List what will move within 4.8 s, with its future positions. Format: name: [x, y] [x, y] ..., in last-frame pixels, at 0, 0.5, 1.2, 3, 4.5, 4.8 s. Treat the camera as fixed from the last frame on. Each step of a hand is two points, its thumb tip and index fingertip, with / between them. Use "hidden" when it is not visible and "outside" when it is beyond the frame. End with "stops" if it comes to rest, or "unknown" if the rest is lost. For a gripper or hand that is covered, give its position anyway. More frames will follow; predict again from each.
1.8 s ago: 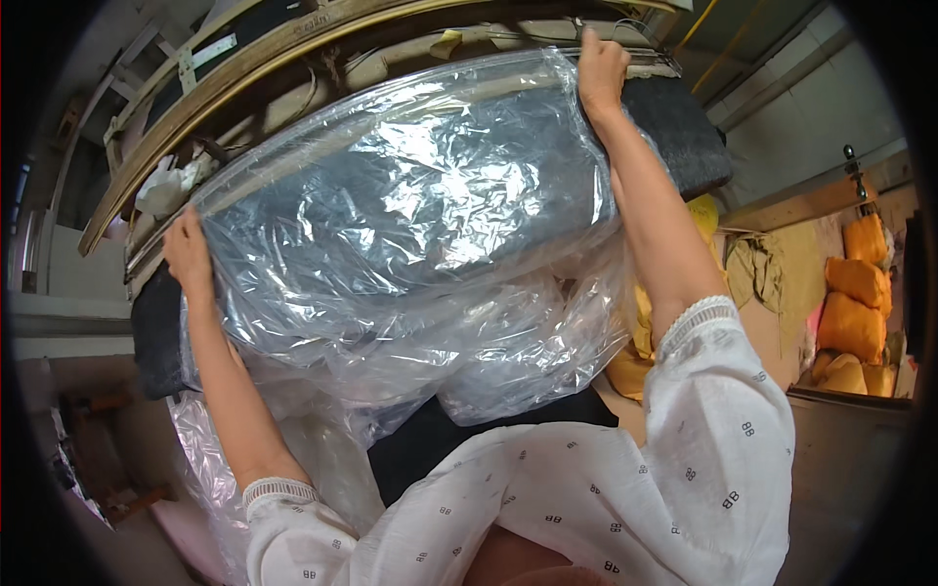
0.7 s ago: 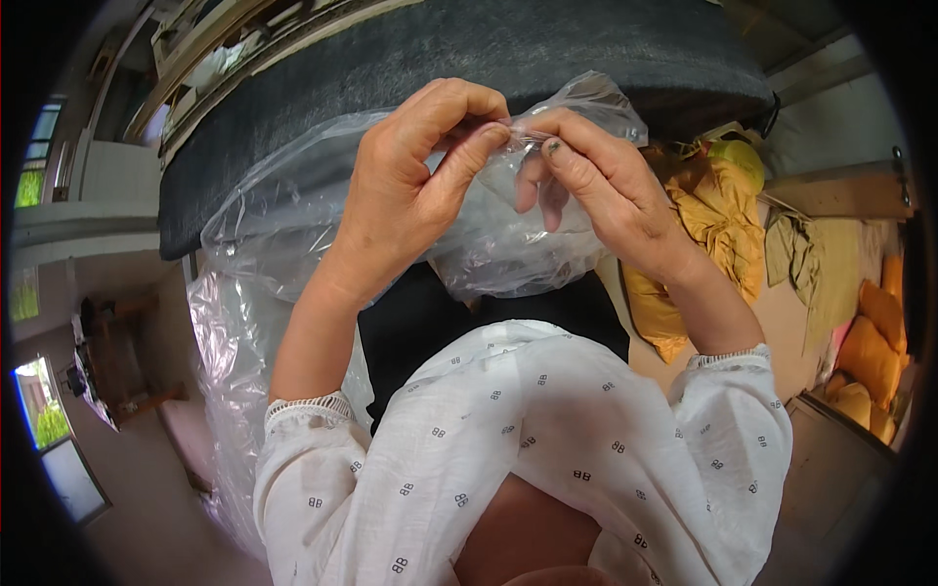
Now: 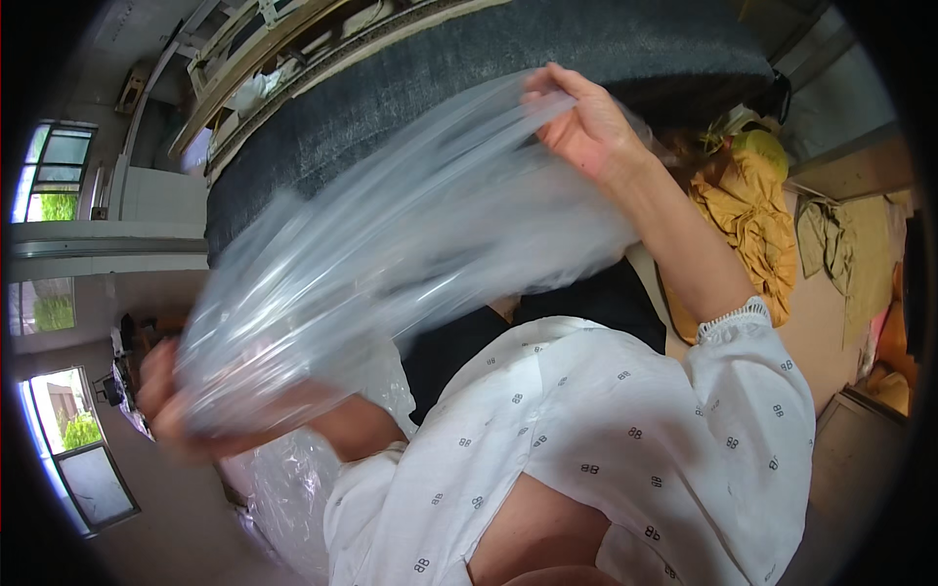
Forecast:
large clear plastic bag: [403, 242] [494, 151] [545, 121] [508, 145] [417, 186] [454, 184]
left hand: [252, 394]/[191, 389] [244, 178]/[243, 182] [207, 241]/[205, 244] [207, 238]/[197, 233] [216, 177]/[214, 182] [215, 178]/[214, 179]

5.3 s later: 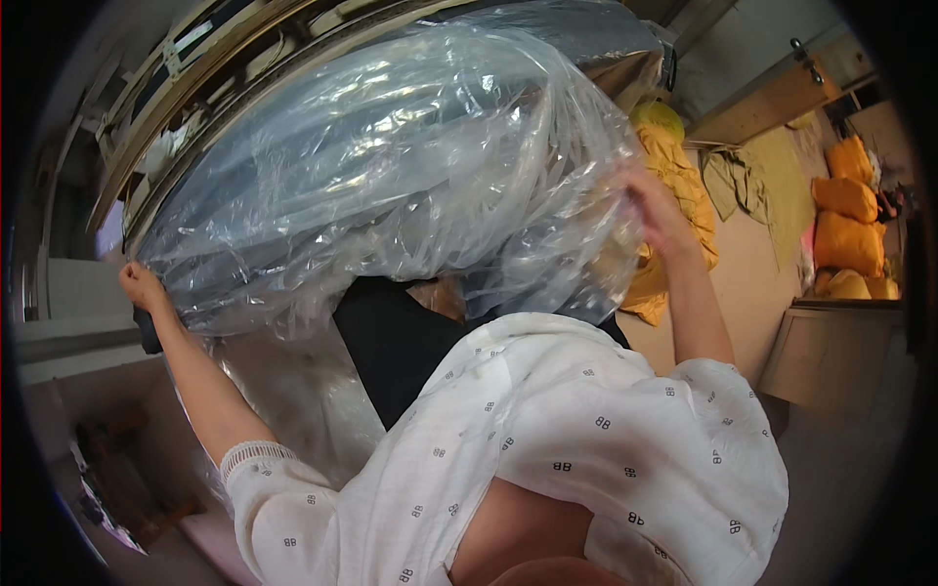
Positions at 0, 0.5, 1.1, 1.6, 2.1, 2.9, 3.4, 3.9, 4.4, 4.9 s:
large clear plastic bag: [425, 176] [447, 139] [429, 176] [425, 175] [411, 190] [429, 200] [339, 213] [333, 210] [335, 227] [347, 164]
left hand: [135, 260]/[132, 262] [138, 268]/[137, 271] [136, 301]/[133, 305] [136, 305]/[133, 309] [121, 338]/[118, 339] [143, 447]/[139, 439] [113, 361]/[111, 353] [113, 346]/[106, 329] [108, 369]/[104, 357] [64, 344]/[69, 332]
right hand: [635, 166]/[616, 164] [703, 57]/[712, 24] [635, 50]/[626, 29] [588, 28]/[594, 2] [540, 18]/[545, 18] [508, 42]/[510, 31] outside outside outside outside

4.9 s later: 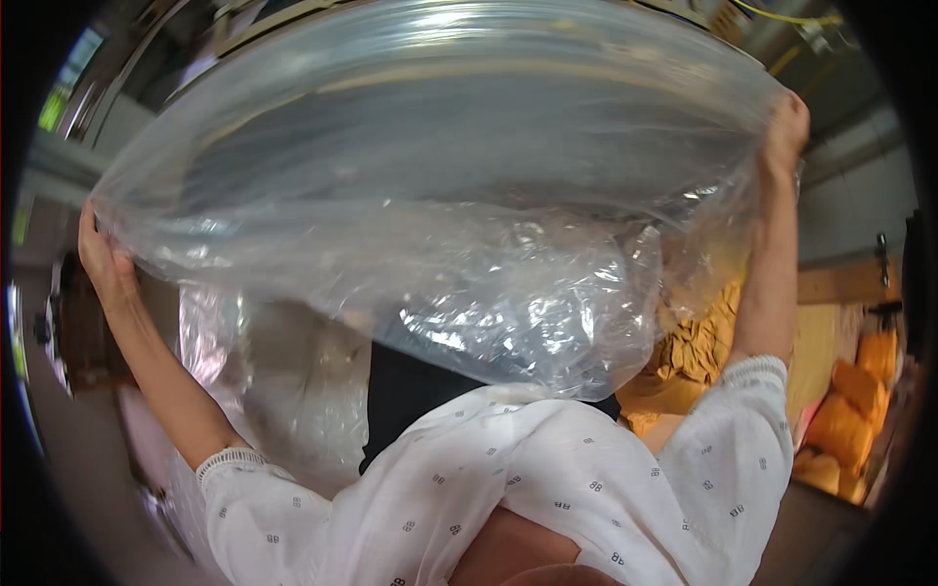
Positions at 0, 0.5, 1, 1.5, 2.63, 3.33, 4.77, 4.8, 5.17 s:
large clear plastic bag: [469, 198] [493, 199] [494, 193] [496, 192] [542, 216] [508, 230] [531, 218] [525, 217] [501, 222]
left hand: [94, 201]/[104, 190] [197, 141]/[198, 141] [205, 127]/[203, 133] [176, 151]/[183, 152] [528, 92]/[521, 90] [310, 157]/[302, 159] [305, 157]/[302, 160] [307, 152]/[304, 155] [318, 136]/[313, 140]
right hand: [773, 92]/[770, 86] [700, 85]/[700, 86] [699, 81]/[714, 88] [720, 76]/[720, 89] [711, 158]/[716, 136] [688, 139]/[686, 126] [702, 104]/[702, 108] [697, 108]/[699, 112] [685, 115]/[697, 114]

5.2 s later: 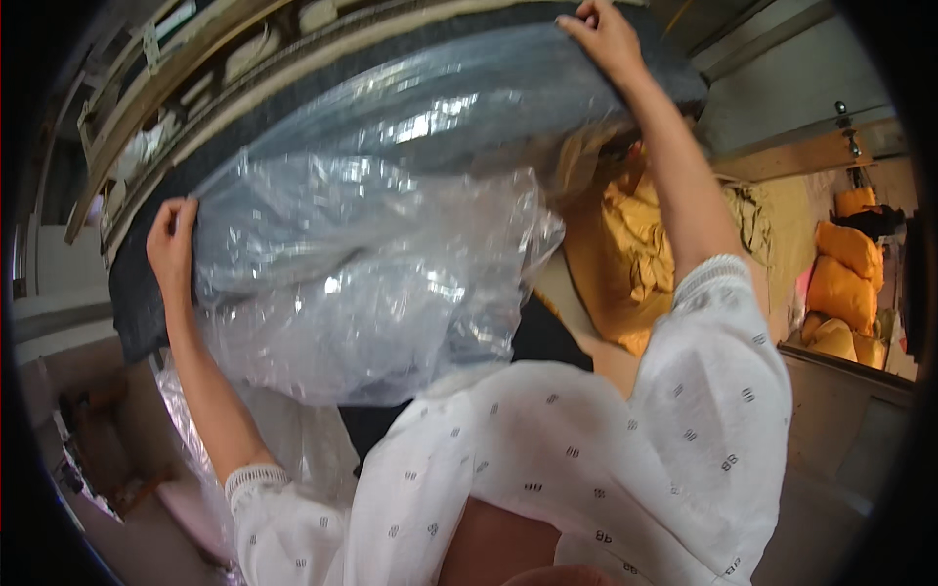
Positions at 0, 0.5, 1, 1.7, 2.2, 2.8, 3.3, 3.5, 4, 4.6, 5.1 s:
large clear plastic bag: [388, 212] [379, 254] [398, 235] [386, 213] [399, 208] [368, 204] [367, 193] [356, 203] [361, 186] [382, 204] [387, 240]
left hand: [189, 202]/[187, 207] [187, 189]/[186, 190] [189, 196]/[188, 201] [192, 201]/[190, 205] [156, 266]/[153, 269] [140, 193]/[146, 192] [168, 136]/[164, 149] [146, 164]/[147, 170] [141, 172]/[147, 172] [152, 245]/[163, 246] [184, 223]/[188, 220]
right hand: [573, 18]/[588, 13] [574, 202]/[568, 200] [649, 150]/[647, 168] [531, 69]/[537, 35] [553, 31]/[562, 27] outside outside outside outside [591, 57]/[594, 55] [619, 41]/[613, 31]

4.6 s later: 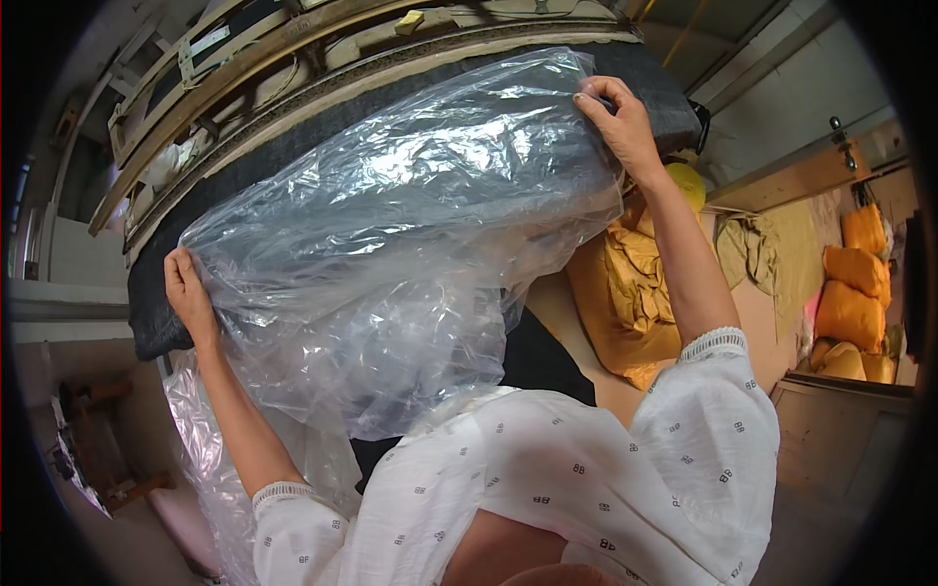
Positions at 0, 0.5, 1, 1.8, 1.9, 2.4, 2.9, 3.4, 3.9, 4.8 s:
large clear plastic bag: [396, 234] [400, 269] [380, 279] [378, 272] [381, 270] [386, 284] [394, 281] [298, 307] [270, 357] [382, 271]
small yellow block: [409, 22] [409, 22] [419, 24] [417, 28] [413, 24] [606, 7] [442, 24] [264, 104] [128, 231] hidden
left hand: [180, 254]/[190, 257] [213, 237]/[216, 236] [212, 239]/[218, 240] [212, 236]/[217, 241] [211, 236]/[216, 240] [161, 293]/[163, 292] [171, 278]/[172, 277] [173, 273]/[174, 274] [177, 274]/[178, 280] [162, 289]/[164, 289]
right hand: [583, 100]/[587, 98] [607, 84]/[602, 75] [420, 26]/[415, 16] [426, 29]/[429, 23] [422, 27]/[425, 18] [600, 18]/[601, 10] [598, 14]/[601, 7] [267, 107]/[265, 96] [135, 227]/[132, 225] [568, 23]/[568, 12]

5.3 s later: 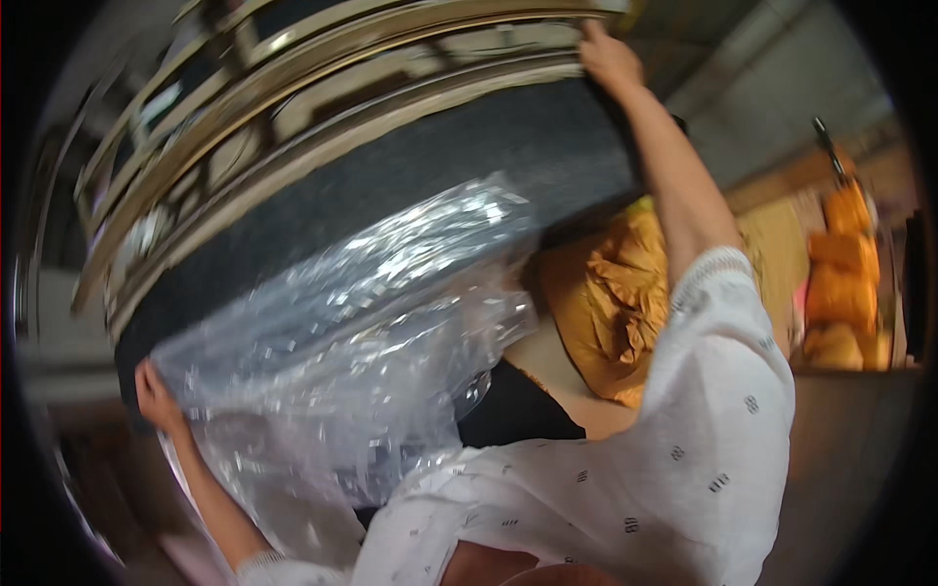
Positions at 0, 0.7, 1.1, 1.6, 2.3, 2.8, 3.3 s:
large clear plastic bag: [359, 344] [258, 395] [266, 427] [341, 347] [361, 322] [349, 332] [357, 326]
small yellow block: hidden hidden hidden hidden [521, 49] [424, 54] hidden
left hand: [148, 359]/[148, 354] [154, 342]/[157, 345] [159, 343]/[158, 342] [151, 350]/[152, 347] [148, 346]/[149, 344] [149, 345]/[150, 343] [150, 339]/[151, 338]
right hand: [590, 43]/[590, 33] [163, 220]/[162, 212] [109, 290]/[108, 285] [323, 123]/[322, 107] [531, 55]/[542, 54] [425, 64]/[429, 55] [561, 139]/[575, 100]

